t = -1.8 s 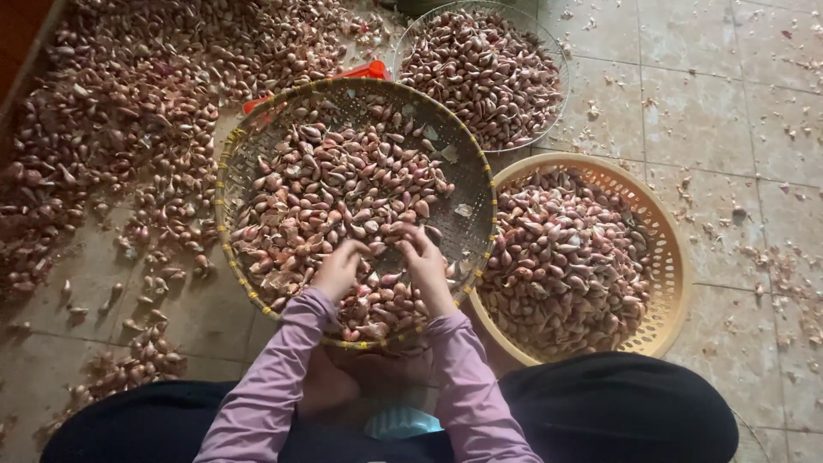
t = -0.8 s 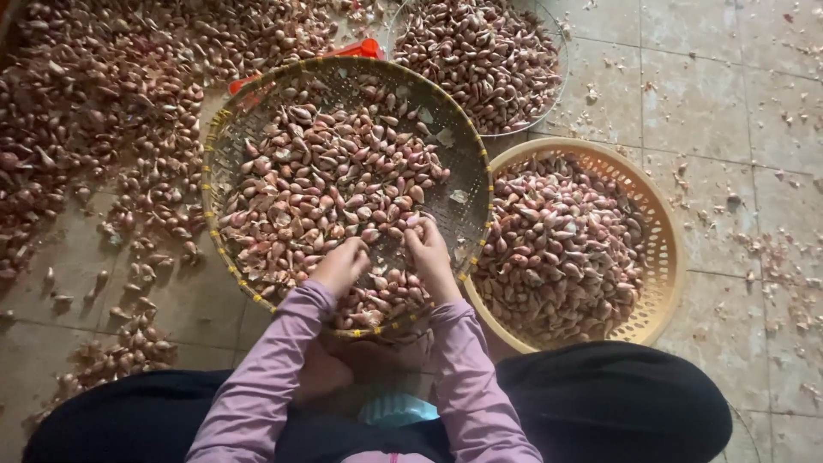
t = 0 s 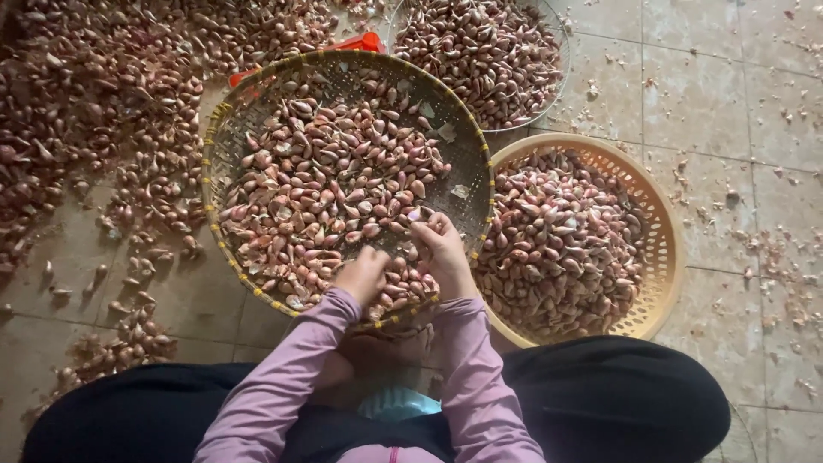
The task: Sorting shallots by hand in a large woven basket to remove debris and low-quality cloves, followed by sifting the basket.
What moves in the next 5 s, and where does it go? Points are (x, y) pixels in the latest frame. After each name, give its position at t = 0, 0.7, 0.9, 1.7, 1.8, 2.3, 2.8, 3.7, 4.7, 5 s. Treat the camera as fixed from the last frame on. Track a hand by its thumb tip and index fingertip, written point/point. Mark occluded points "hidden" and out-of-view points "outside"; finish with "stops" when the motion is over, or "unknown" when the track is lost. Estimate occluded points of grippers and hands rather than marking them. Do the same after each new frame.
left hand: (379, 272)/(384, 265) (384, 256)/(383, 244) (398, 255)/(406, 241) (331, 281)/(356, 260) (328, 251)/(331, 231) (327, 225)/(316, 192) (299, 229)/(306, 242) (344, 252)/(354, 241) (341, 230)/(349, 258) (355, 253)/(343, 229)
right hand: (416, 226)/(433, 226) (470, 208)/(471, 224) (454, 211)/(449, 228) (416, 283)/(425, 281) (406, 274)/(415, 282) (409, 272)/(416, 265) (407, 247)/(408, 244) (382, 258)/(375, 243) (389, 241)/(372, 255) (377, 254)/(369, 240)

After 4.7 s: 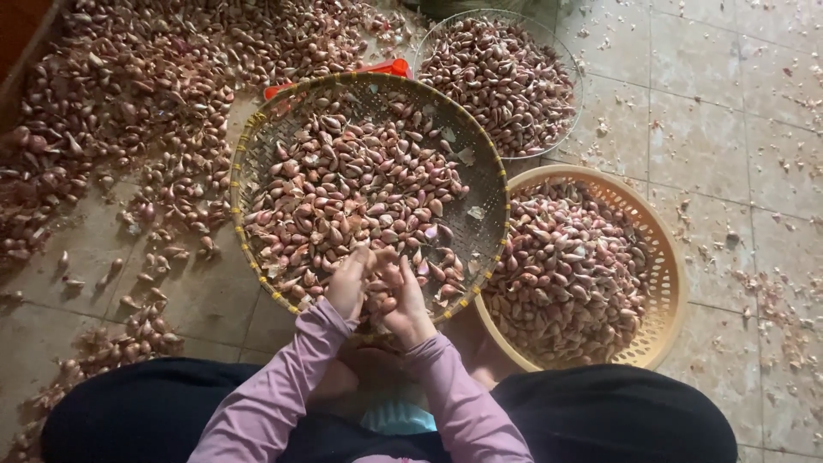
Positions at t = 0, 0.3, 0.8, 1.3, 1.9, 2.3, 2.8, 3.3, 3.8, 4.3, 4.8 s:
handful of shallots: (381, 286) (386, 285) (390, 289) (551, 254) hidden hidden hidden hidden hidden hidden hidden
left hand: (369, 235)/(374, 263) (374, 260)/(366, 236) (346, 247)/(351, 241) (381, 261)/(378, 224) (328, 197)/(317, 177) (384, 293)/(386, 283) (355, 154)/(342, 129) (371, 273)/(383, 268) (422, 212)/(424, 183) (339, 129)/(347, 119) (420, 238)/(415, 237)
right hand: (406, 253)/(388, 264) (393, 264)/(385, 251) (386, 255)/(385, 263) (573, 268)/(556, 238) (424, 265)/(439, 235) (422, 260)/(428, 239) (416, 254)/(419, 239) (425, 257)/(431, 235) (427, 256)/(424, 233) (417, 259)/(412, 235) (417, 246)/(423, 224)

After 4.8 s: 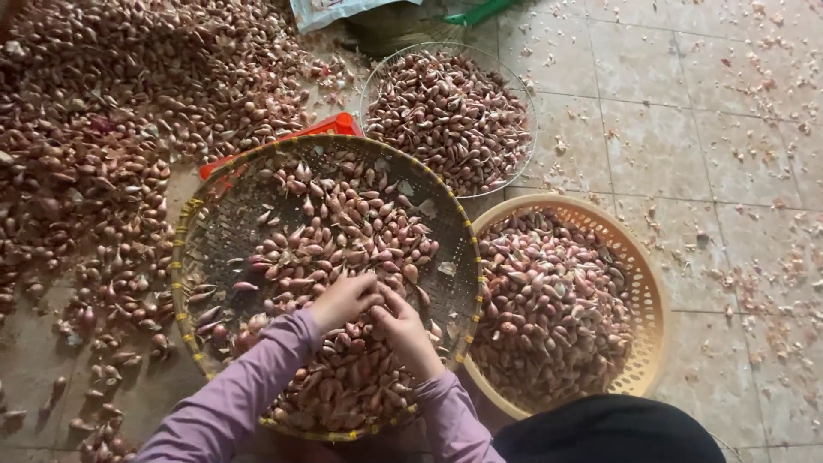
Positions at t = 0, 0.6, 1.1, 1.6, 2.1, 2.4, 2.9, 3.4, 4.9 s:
handful of shallots: hidden hidden hidden hidden hidden (384, 308) (364, 311) (398, 311) (370, 352)
left hand: (379, 299)/(374, 299) (384, 290)/(379, 285) (383, 221)/(382, 195) (344, 338)/(355, 332) (299, 285)/(298, 271) (358, 252)/(352, 246) (346, 309)/(343, 304) (325, 198)/(317, 188) (305, 274)/(305, 270)
right hand: (376, 311)/(379, 284) (400, 286)/(395, 279) (384, 302)/(388, 293) (392, 319)/(405, 289) (396, 289)/(402, 287) (385, 297)/(382, 285) (349, 291)/(357, 278) (407, 276)/(394, 294) (362, 311)/(364, 321)

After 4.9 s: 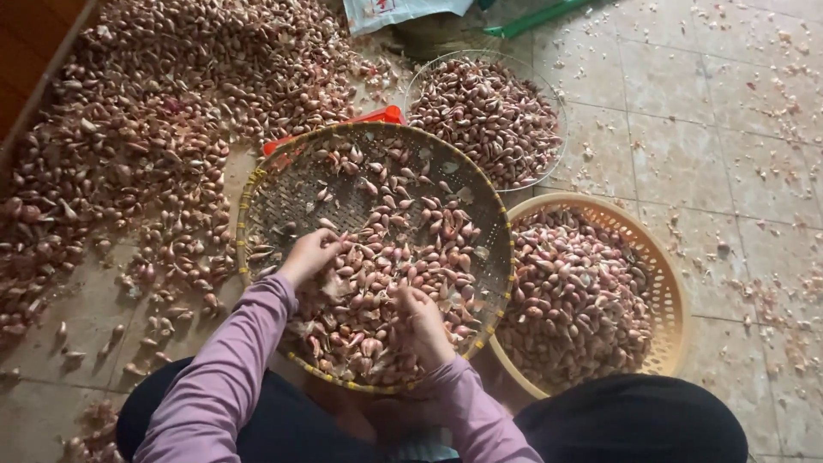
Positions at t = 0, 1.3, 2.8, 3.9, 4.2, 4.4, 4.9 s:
handful of shallots: (404, 322) (563, 284) hidden hidden hidden hidden hidden
left hand: (344, 252)/(344, 250) (372, 270)/(366, 263) (380, 245)/(412, 266) (395, 273)/(401, 268) (376, 267)/(374, 265) (359, 261)/(359, 254) (340, 232)/(337, 237)
right hand: (399, 283)/(399, 294) (580, 292)/(571, 291) (398, 299)/(392, 283) (466, 278)/(455, 260) (431, 286)/(429, 280) (437, 286)/(436, 277) (388, 314)/(387, 312)

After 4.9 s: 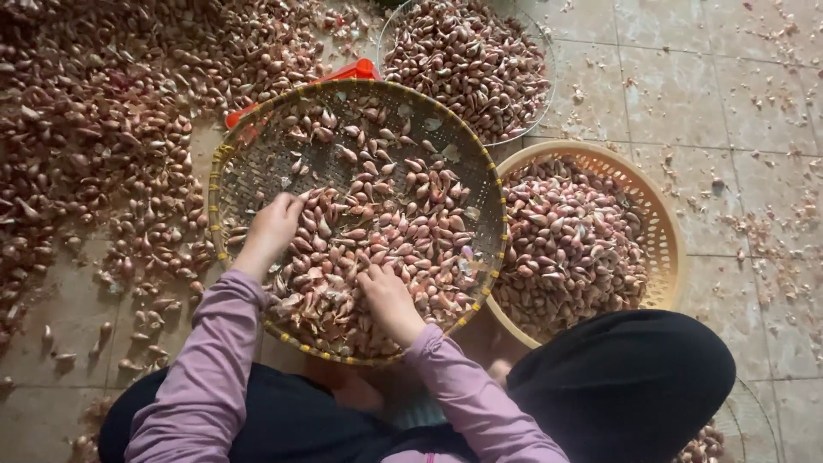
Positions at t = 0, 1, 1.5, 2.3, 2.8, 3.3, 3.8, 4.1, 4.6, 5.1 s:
large woven basket with yellow rim: (359, 221) (359, 221) (359, 221) (359, 221) (359, 221) (359, 221) (359, 221) (359, 221) (359, 221) (355, 242)
left hand: (305, 204)/(304, 209) (292, 212)/(293, 208) (321, 255)/(318, 249) (363, 265)/(374, 246) (320, 236)/(318, 223) (336, 258)/(341, 243) (321, 259)/(326, 246) (326, 255)/(316, 241) (400, 281)/(409, 250) (211, 230)/(214, 249)
right hand: (366, 285)/(364, 283) (575, 245)/(553, 231) (397, 284)/(399, 255) (367, 267)/(379, 238) (412, 262)/(407, 238) (472, 250)/(494, 223) (571, 238)/(591, 228) (586, 263)/(597, 264) (522, 249)/(543, 228) (488, 247)/(487, 232)

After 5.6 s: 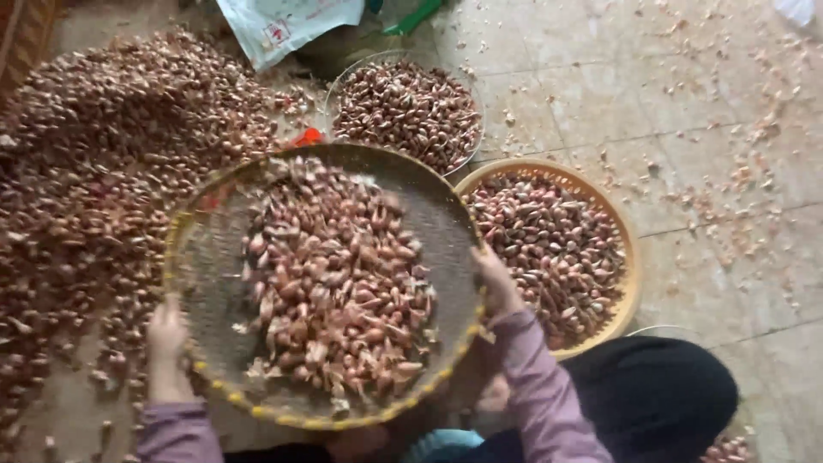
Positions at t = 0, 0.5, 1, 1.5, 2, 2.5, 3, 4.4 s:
large woven basket with yellow rim: (327, 286) (468, 168) (603, 152) (560, 203) (562, 204) (591, 204) (593, 193) (644, 177)
left hand: (170, 298)/(182, 303) (262, 179)/(275, 184) (461, 111)/(457, 114) (457, 146)/(455, 149) (455, 158)/(450, 161) (484, 175)/(480, 176) (488, 156)/(479, 156) (512, 131)/(522, 129)
right hand: (469, 251)/(463, 241) (663, 192)/(635, 196) (698, 236)/(680, 242) (611, 259)/(624, 245) (607, 217)/(600, 209) (469, 231)/(466, 222) (667, 280)/(684, 289) (716, 270)/(711, 273)

